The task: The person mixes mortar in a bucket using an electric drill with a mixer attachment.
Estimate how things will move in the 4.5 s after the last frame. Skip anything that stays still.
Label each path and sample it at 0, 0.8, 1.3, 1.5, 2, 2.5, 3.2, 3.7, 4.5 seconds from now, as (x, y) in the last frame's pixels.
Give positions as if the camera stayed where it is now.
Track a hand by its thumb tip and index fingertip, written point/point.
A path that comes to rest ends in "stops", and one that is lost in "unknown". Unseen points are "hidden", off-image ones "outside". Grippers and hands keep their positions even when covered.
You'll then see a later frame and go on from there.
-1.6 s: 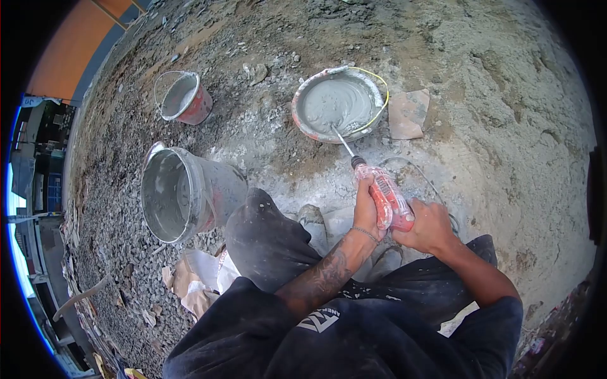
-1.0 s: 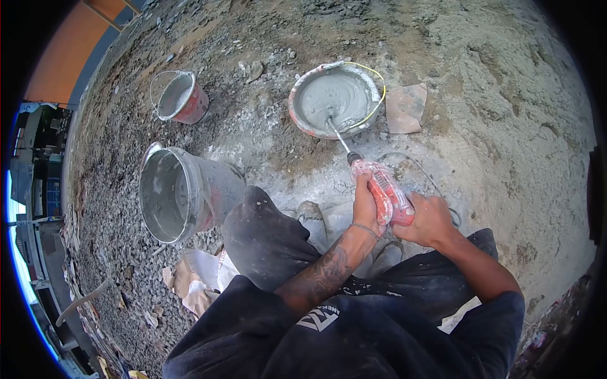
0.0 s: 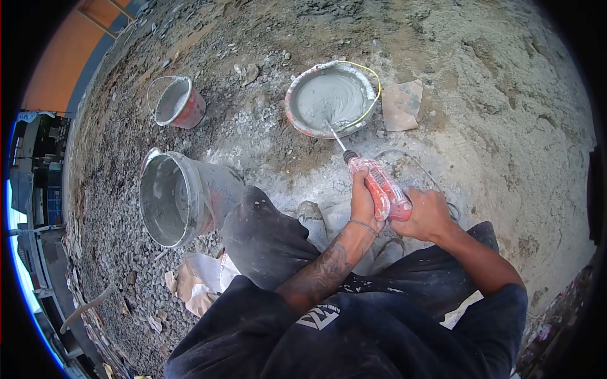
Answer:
red electric drill with mixer attachment: (381, 188) (360, 129) (394, 132) (395, 134) (397, 138) (400, 133) (389, 136) (392, 139) (409, 144)
left hand: (366, 167)/(379, 170) (336, 107)/(357, 105) (378, 110)/(392, 113) (380, 112)/(394, 116) (381, 117)/(398, 121) (381, 113)/(397, 118) (369, 118)/(386, 121) (368, 120)/(392, 125) (390, 126)/(410, 133)
right hand: (394, 222)/(411, 202) (376, 155)/(394, 129) (406, 163)/(426, 141) (408, 166)/(429, 142) (408, 173)/(429, 149) (413, 170)/(435, 140) (405, 170)/(422, 139) (406, 175)/(426, 144) (421, 182)/(443, 152)

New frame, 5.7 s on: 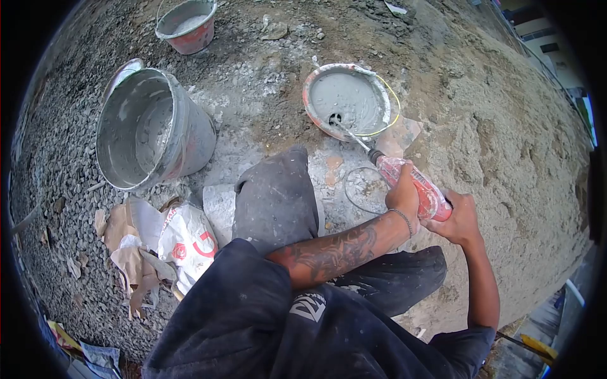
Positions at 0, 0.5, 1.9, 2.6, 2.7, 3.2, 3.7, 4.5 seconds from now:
red electric drill with mixer attachment: (416, 186) (421, 188) (421, 191) (414, 190) (402, 200) (401, 208) stops
left hand: (406, 161)/(418, 178) (409, 166)/(421, 183) (413, 166)/(422, 177) (481, 281)/(486, 244) (457, 328)/(481, 302) (424, 176)/(407, 151) (399, 175)/(406, 185) (401, 190)/(405, 197)
right hand: (422, 222)/(439, 203) (428, 226)/(443, 201) (428, 225)/(446, 209) (421, 225)/(427, 221) (411, 235)/(421, 225) (407, 241)/(419, 226) (411, 243)/(423, 232) (406, 248)/(418, 227)

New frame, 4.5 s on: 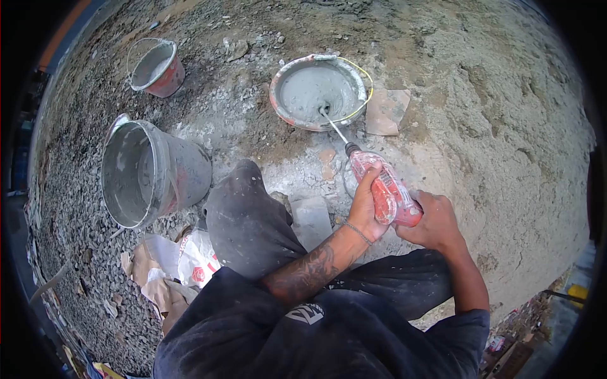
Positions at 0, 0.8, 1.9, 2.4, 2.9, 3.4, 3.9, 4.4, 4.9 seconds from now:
red electric drill with mixer attachment: (385, 188) (369, 172) (366, 174) (367, 179) (363, 179) (364, 176) (377, 172) (379, 176) (367, 174)
left hand: (377, 163)/(387, 170) (361, 147)/(375, 153) (362, 154)/(371, 158) (364, 156)/(373, 160) (359, 156)/(371, 164) (359, 153)/(372, 160) (371, 148)/(385, 156) (371, 151)/(384, 159) (356, 150)/(372, 156)
right hand: (404, 227)/(413, 199) (397, 214)/(411, 185) (382, 217)/(399, 186) (381, 217)/(401, 192) (368, 216)/(392, 198) (371, 213)/(397, 196) (383, 211)/(411, 192) (388, 216)/(413, 195) (381, 216)/(406, 193)

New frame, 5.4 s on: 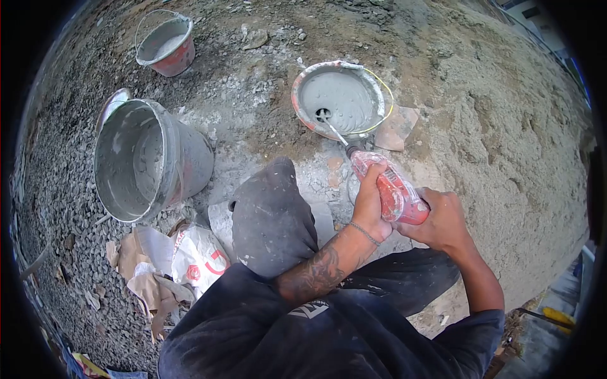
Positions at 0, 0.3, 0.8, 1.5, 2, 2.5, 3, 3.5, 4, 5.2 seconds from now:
red electric drill with mixer attachment: (390, 188) (385, 173) (401, 158) (417, 179) (420, 192) (419, 188) (401, 177) (393, 174) (394, 176) (423, 171)
left hand: (383, 164)/(393, 169) (376, 148)/(388, 153) (390, 132)/(404, 137) (412, 153)/(419, 160) (416, 169)/(423, 176) (413, 163)/(422, 170) (389, 149)/(401, 155) (381, 142)/(393, 149) (384, 145)/(394, 152) (427, 149)/(429, 159)
right hand: (398, 226)/(418, 206) (395, 210)/(417, 189) (411, 194)/(431, 169) (424, 211)/(444, 194) (423, 226)/(444, 212) (427, 226)/(446, 206) (413, 218)/(434, 191) (404, 212)/(426, 184) (402, 213)/(425, 188) (425, 204)/(432, 190)

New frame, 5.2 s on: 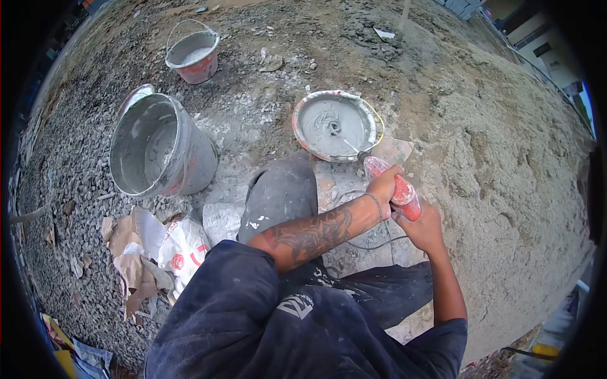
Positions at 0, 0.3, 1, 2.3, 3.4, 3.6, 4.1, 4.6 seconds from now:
red electric drill with mixer attachment: (396, 188) (394, 197) (452, 195) (358, 172) (390, 184) (393, 190) (377, 165) (339, 119)
left hand: (402, 168)/(405, 177) (400, 183)/(397, 190) (472, 218)/(475, 205) (362, 145)/(366, 153) (395, 166)/(398, 172) (395, 168)/(396, 174) (376, 145)/(377, 152) (333, 100)/(343, 109)
right hand: (396, 216)/(405, 205) (392, 223)/(397, 211) (467, 245)/(474, 236) (361, 202)/(375, 194) (398, 214)/(411, 207) (399, 219)/(412, 212) (389, 190)/(405, 189) (349, 132)/(370, 136)

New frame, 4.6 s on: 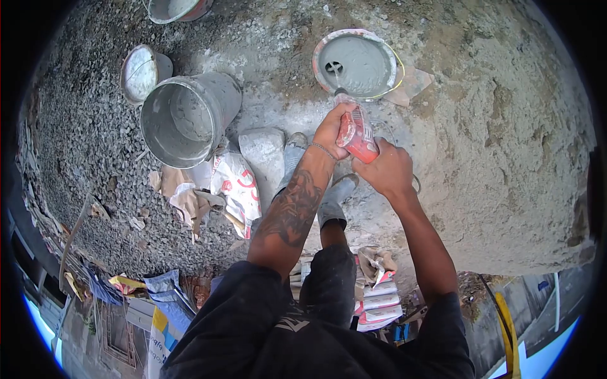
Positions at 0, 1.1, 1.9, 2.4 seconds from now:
red electric drill with mixer attachment: (356, 131) (382, 150) (368, 122) (375, 137)
left hand: (353, 105)/(361, 108) (386, 126)/(389, 132) (367, 97)/(370, 101) (375, 114)/(378, 118)
right hand: (359, 160)/(376, 152) (383, 174)/(401, 171) (369, 148)/(385, 144) (378, 163)/(392, 157)

